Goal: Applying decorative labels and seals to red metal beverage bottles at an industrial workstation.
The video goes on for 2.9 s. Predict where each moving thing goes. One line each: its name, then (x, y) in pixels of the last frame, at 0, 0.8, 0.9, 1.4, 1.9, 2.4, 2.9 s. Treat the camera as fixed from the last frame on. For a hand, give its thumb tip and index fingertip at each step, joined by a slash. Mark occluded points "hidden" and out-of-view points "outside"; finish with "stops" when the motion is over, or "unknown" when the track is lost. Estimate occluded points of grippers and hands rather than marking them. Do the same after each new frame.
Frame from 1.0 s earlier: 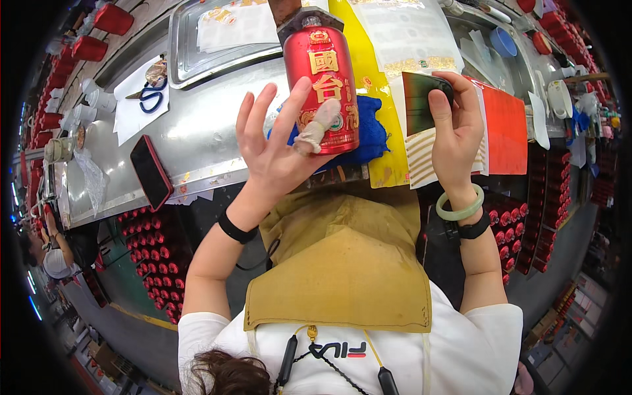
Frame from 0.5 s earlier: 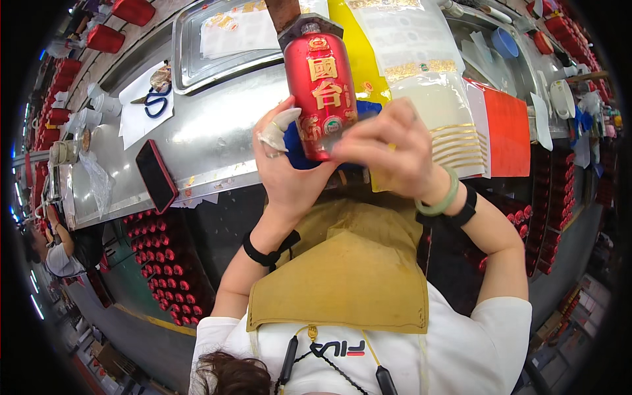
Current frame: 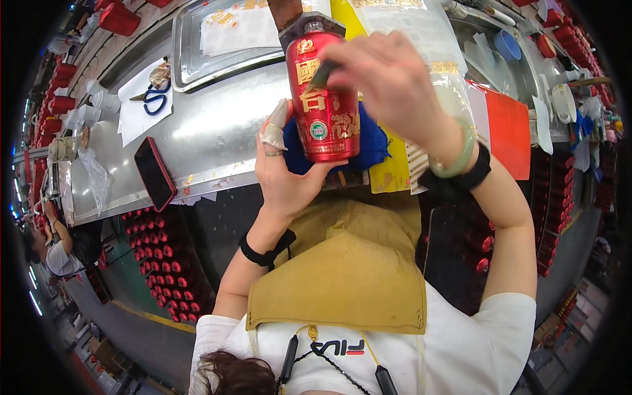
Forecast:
dark green scraper card: (321, 75) (325, 119) (320, 157) (341, 94) (321, 136) (449, 107) (448, 124)
left hand: (338, 154)/(288, 104) (333, 149)/(292, 89) (329, 150)/(297, 94) (327, 150)/(292, 93) (333, 150)/(287, 101) (332, 151)/(292, 95) (328, 153)/(289, 100)
right hand: (340, 81)/(334, 68) (349, 142)/(341, 137) (344, 140)/(335, 131) (359, 120)/(350, 113) (340, 137)/(333, 123) (421, 109)/(434, 94) (430, 134)/(443, 124)

